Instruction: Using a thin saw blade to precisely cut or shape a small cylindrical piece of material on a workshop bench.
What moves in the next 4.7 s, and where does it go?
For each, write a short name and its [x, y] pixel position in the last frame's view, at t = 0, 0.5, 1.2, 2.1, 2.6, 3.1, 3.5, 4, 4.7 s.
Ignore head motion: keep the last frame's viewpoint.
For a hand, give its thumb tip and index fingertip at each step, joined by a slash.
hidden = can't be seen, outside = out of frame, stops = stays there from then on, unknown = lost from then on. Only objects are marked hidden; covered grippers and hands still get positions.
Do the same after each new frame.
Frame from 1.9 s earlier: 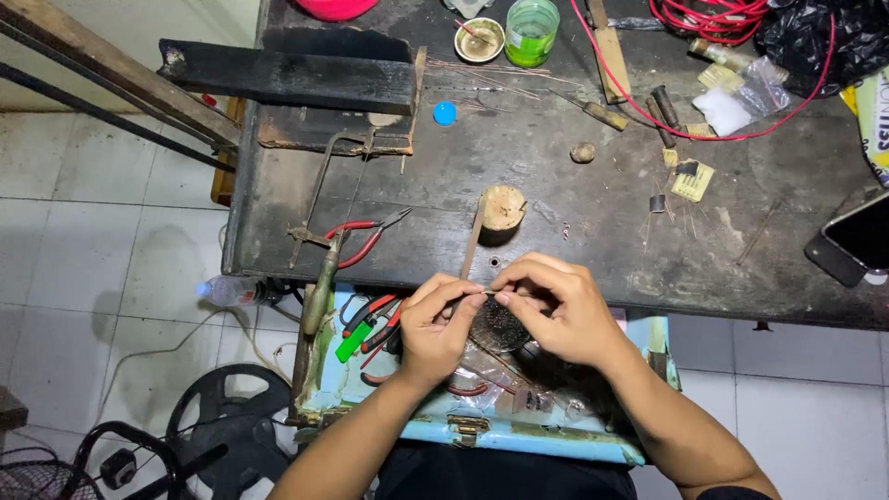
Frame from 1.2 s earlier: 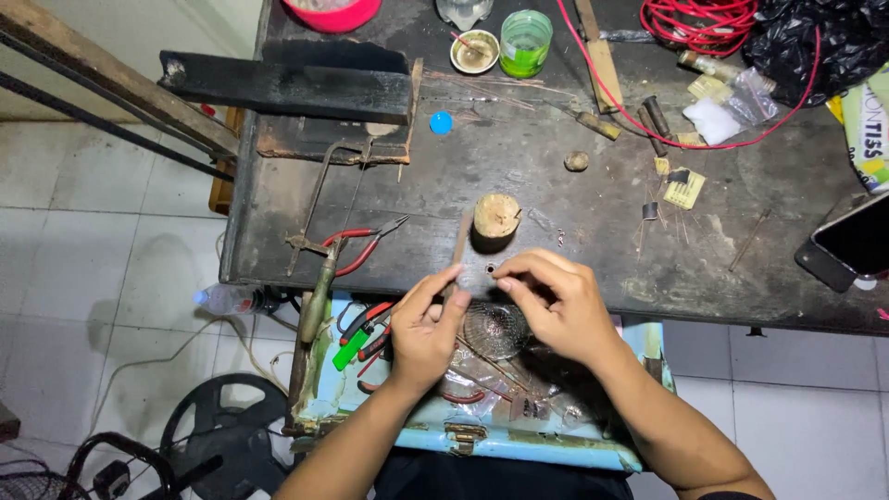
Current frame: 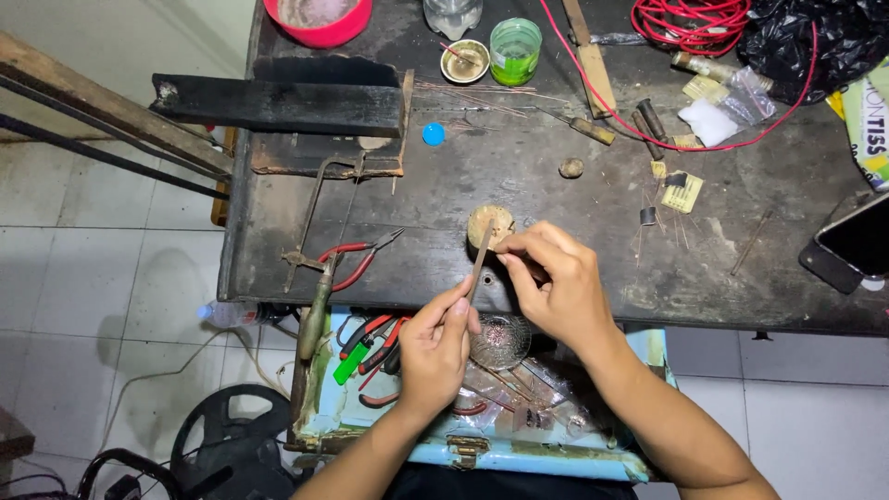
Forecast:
flat metal hand file: [475, 275] [480, 258] [481, 253] [480, 255] [464, 276] [469, 275] [467, 272] [466, 270] [464, 290]
tiny metal wire piece: [493, 253] [494, 251] [492, 251] [491, 250] [495, 315] [498, 320] [497, 315] [496, 312] [490, 251]
left hand: [464, 308]/[471, 277] [469, 289]/[479, 263] [468, 286]/[479, 260] [466, 281]/[478, 256] [488, 326]/[488, 311] [492, 327]/[495, 310] [490, 323]/[490, 308] [491, 320]/[488, 301] [448, 324]/[458, 292]
right hand: [505, 252]/[501, 250] [504, 253]/[496, 253] [501, 251]/[492, 251] [504, 248]/[493, 249] [506, 324]/[501, 321] [504, 336]/[502, 322] [505, 329]/[498, 324] [505, 326]/[501, 315] [501, 254]/[500, 256]

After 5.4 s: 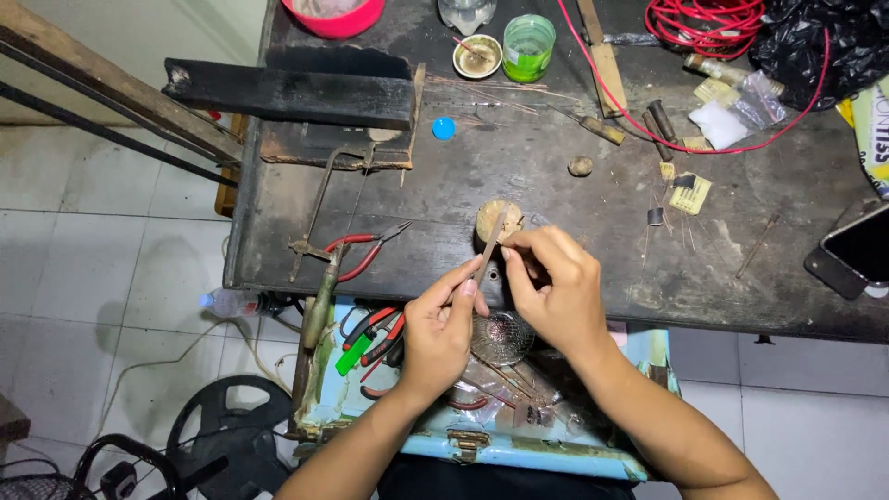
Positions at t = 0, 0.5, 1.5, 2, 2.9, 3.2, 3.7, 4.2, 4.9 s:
flat metal hand file: [485, 260] [488, 260] [494, 228] [490, 240] [503, 285] [501, 282] [478, 263] [459, 263] [460, 260]
tiny metal wire piece: [500, 246] [503, 248] [506, 242] [499, 278] [567, 243] hidden hidden hidden hidden
tiny metal wire piece: hidden hidden hidden hidden hidden [568, 241] [498, 297] [479, 303] [481, 300]
left hand: [470, 287]/[482, 260] [476, 299]/[486, 277] [481, 261]/[491, 236] [491, 284]/[500, 273] [490, 323]/[497, 302] [491, 323]/[497, 301] [491, 315]/[487, 296] [473, 303]/[474, 296] [473, 300]/[475, 296]
right hand: [511, 250]/[504, 248] [513, 251]/[511, 249] [516, 244]/[508, 253] [508, 276]/[499, 285] [584, 246]/[570, 240] [587, 244]/[570, 240] [509, 295]/[505, 295] [493, 301]/[482, 304] [493, 303]/[487, 301]

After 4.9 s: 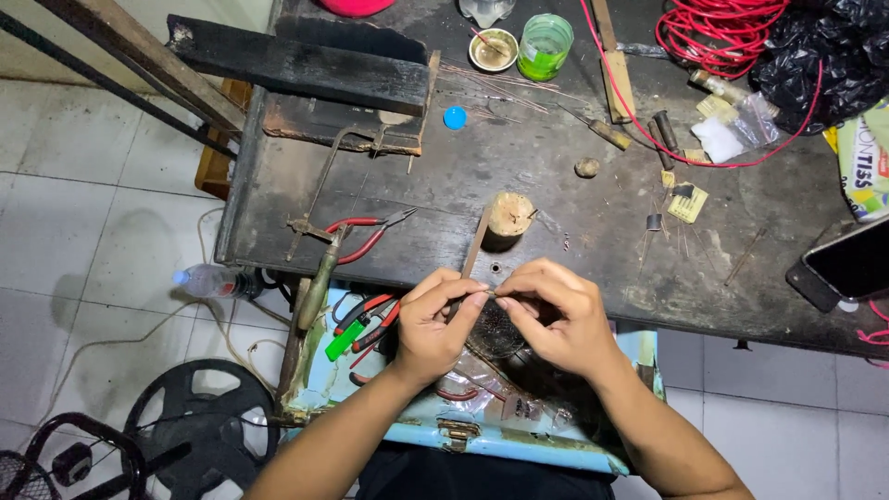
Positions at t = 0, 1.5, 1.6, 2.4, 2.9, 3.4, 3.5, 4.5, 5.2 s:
flat metal hand file: [472, 253] [483, 280] [486, 273] [501, 240] [496, 250] [489, 235] [489, 237] [493, 251] [487, 274]
tiny metal wire piece: [492, 293] [515, 240] [516, 241] [516, 240] [514, 238] [507, 273] [508, 279] [522, 268] [517, 243]
left hand: [482, 293]/[485, 289] [463, 309]/[475, 286] [467, 306]/[475, 281] [487, 265]/[497, 243] [475, 287]/[488, 265] [501, 277]/[503, 259] [505, 282]/[506, 266] [477, 291]/[477, 246] [468, 310]/[479, 283]
right hand: [504, 297]/[499, 295] [527, 244]/[520, 240] [526, 243]/[520, 241] [529, 242]/[517, 240] [525, 239]/[516, 238] [513, 273]/[506, 271] [514, 281]/[508, 279] [522, 280]/[526, 266] [523, 248]/[526, 247]

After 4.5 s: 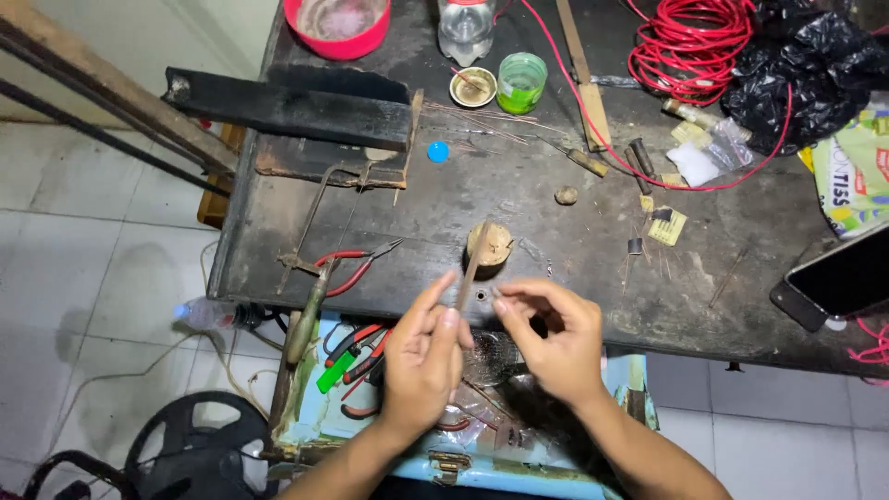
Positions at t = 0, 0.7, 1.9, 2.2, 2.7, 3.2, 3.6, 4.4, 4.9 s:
flat metal hand file: [468, 278] [468, 299] [483, 266] [487, 262] [487, 251] [489, 244] [494, 241] [483, 302] [483, 307]
tiny metal wire piece: [496, 293] [494, 268] [493, 266] [493, 265] [493, 264] [494, 261] [496, 257] [552, 263] hidden
left hand: [453, 317]/[453, 273] [449, 336]/[460, 308] [466, 309]/[473, 282] [469, 305]/[477, 277] [471, 293]/[482, 268] [473, 285]/[484, 263] [482, 282]/[494, 259] [470, 339]/[481, 326] [471, 348]/[481, 327]
right hand: [497, 305]/[500, 291] [500, 272]/[503, 271] [503, 271]/[501, 274] [502, 271]/[501, 275] [505, 268]/[498, 274] [504, 268]/[493, 275] [507, 262]/[499, 278] [563, 265]/[558, 260] [565, 274]/[556, 270]

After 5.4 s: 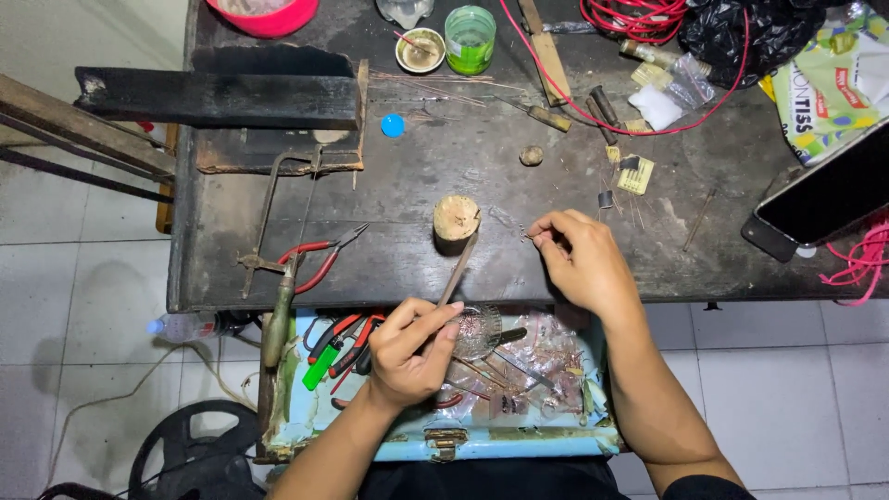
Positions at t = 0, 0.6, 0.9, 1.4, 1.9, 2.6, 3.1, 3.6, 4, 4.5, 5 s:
flat metal hand file: [454, 279] [431, 265] [421, 265] [423, 260] [425, 257] [442, 276] [449, 252] [452, 240] [451, 238] [447, 258] [437, 271]
tiny metal wire piece: [528, 235] [458, 293] [451, 295] [451, 295] [452, 295] [462, 241] stops
left hand: [454, 320]/[466, 308] [452, 295]/[451, 287] [439, 291]/[445, 289] [438, 290]/[448, 291] [442, 293]/[449, 291] [424, 316]/[436, 283] [435, 290]/[445, 263] [440, 277]/[449, 250] [438, 267]/[450, 240] [432, 295]/[441, 268] [422, 307]/[432, 280]
right hand: [541, 239]/[535, 234] [472, 291]/[463, 292] [465, 290]/[453, 291] [462, 300]/[458, 297] [465, 294]/[458, 294] [473, 242]/[466, 239] [475, 238]/[464, 242] [471, 238]/[462, 241] [474, 239]/[462, 241] [476, 243]/[472, 242] [474, 244]/[471, 245]

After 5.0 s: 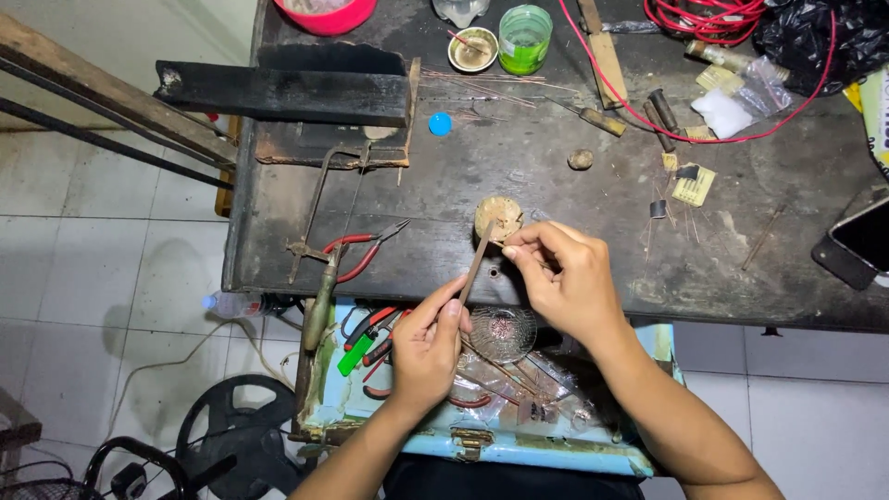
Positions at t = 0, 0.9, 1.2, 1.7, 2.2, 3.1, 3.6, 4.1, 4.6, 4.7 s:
flat metal hand file: [474, 271] [469, 282] [480, 264] [494, 234] [495, 233] [475, 237] [472, 249] [515, 283] [496, 268] [492, 260]
tiny metal wire piece: [501, 246] [502, 244] [501, 245] [502, 241] [503, 238] [494, 272] [522, 286] [573, 245] hidden hidden
left hand: [456, 305]/[468, 279] [456, 321]/[458, 293] [470, 303]/[478, 281] [480, 278]/[491, 254] [479, 273]/[489, 249] [482, 274]/[485, 260] [474, 285]/[476, 286] [488, 323]/[505, 314] [489, 304]/[501, 303] [490, 302]/[501, 299]
right hand: [513, 246]/[510, 247] [511, 248]/[513, 252] [513, 247]/[509, 251] [511, 243]/[511, 249] [513, 242]/[509, 253] [506, 263]/[506, 297] [532, 287]/[526, 294] [588, 253]/[575, 245] [584, 254]/[574, 246] [575, 253]/[565, 247]

